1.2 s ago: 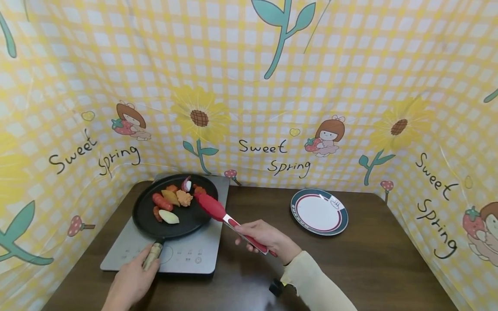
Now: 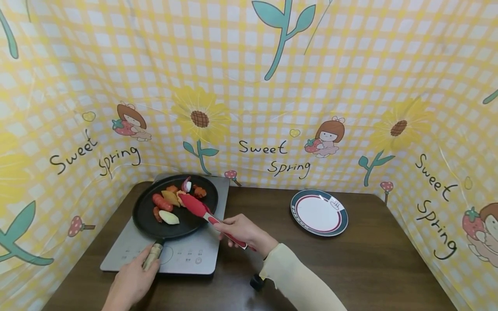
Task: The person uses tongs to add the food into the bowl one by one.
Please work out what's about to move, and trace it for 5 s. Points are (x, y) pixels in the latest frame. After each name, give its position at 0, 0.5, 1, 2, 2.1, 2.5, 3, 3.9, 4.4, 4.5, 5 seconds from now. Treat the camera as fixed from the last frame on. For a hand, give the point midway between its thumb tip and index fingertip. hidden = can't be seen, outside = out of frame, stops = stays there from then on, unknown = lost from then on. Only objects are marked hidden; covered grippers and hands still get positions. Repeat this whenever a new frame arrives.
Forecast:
red-tipped metal tongs: (212, 220) (207, 217) (201, 215) (196, 211) (195, 211) (193, 212) (193, 215) (200, 220) (200, 221) stops
dark red food piece: hidden hidden hidden (177, 200) (176, 200) (173, 201) (172, 203) (179, 210) stops
right hand: (207, 226) (202, 223) (196, 221) (191, 220) (191, 220) (190, 220) (190, 223) (196, 228) stops

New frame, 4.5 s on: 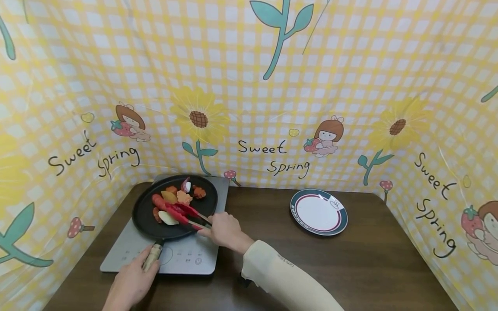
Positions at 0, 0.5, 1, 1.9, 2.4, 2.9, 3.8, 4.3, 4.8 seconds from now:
red-tipped metal tongs: (200, 221) (203, 222) (214, 215) (258, 204) (290, 204) (319, 213) (333, 230) (334, 236) (334, 236)
right hand: (197, 230) (197, 230) (211, 224) (250, 213) (280, 212) (311, 218) (327, 237) (327, 243) (326, 247)

